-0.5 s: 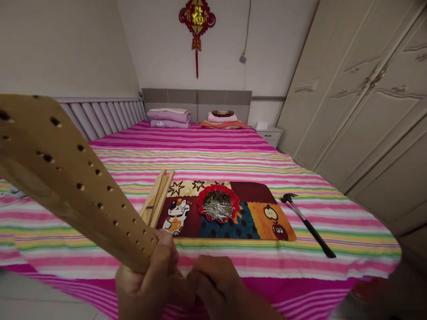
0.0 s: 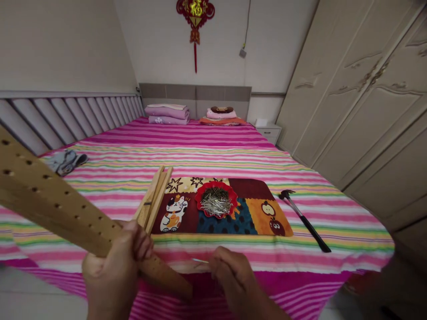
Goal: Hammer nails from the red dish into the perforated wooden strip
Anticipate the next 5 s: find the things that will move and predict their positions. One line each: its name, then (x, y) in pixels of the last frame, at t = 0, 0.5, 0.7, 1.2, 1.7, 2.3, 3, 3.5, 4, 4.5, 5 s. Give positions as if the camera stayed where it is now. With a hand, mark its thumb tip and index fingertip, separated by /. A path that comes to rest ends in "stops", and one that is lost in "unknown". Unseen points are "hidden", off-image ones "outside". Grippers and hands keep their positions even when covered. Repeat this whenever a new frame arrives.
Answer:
perforated wooden strip: (137, 210) (143, 203) (145, 201) (155, 202) (159, 223) stops
small bunch of nails: hidden (221, 277) (221, 277) (221, 277) (221, 277) (218, 279) (225, 256) (212, 200) hidden hidden hidden
a few silver nails: hidden hidden hidden hidden hidden hidden (225, 287) (225, 287) (225, 287) (225, 287) (224, 254)
right hand: (211, 256)/(219, 277) (219, 264)/(217, 267) (206, 264)/(201, 262) (229, 276)/(221, 262) (223, 289)/(218, 263) (223, 285)/(218, 280) (228, 260)/(227, 262) (214, 202)/(212, 198) (207, 253)/(201, 252) (221, 269)/(219, 275) (226, 290)/(221, 291)

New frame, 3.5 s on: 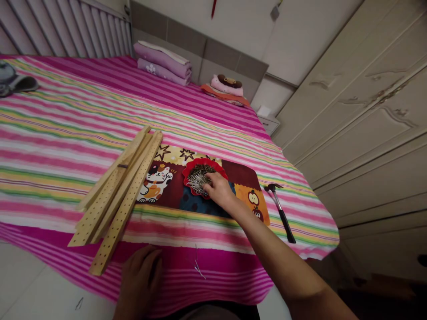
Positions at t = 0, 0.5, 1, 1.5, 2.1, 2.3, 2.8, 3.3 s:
a few silver nails: (199, 268) (199, 268) (199, 268) (206, 241) (216, 203) (211, 183) hidden hidden
right hand: (205, 184)/(204, 180) (185, 234)/(178, 233) (196, 251)/(194, 256) (198, 271)/(193, 272) (215, 209)/(212, 207) (214, 189)/(210, 184) (192, 267)/(190, 269) (212, 212)/(209, 200)

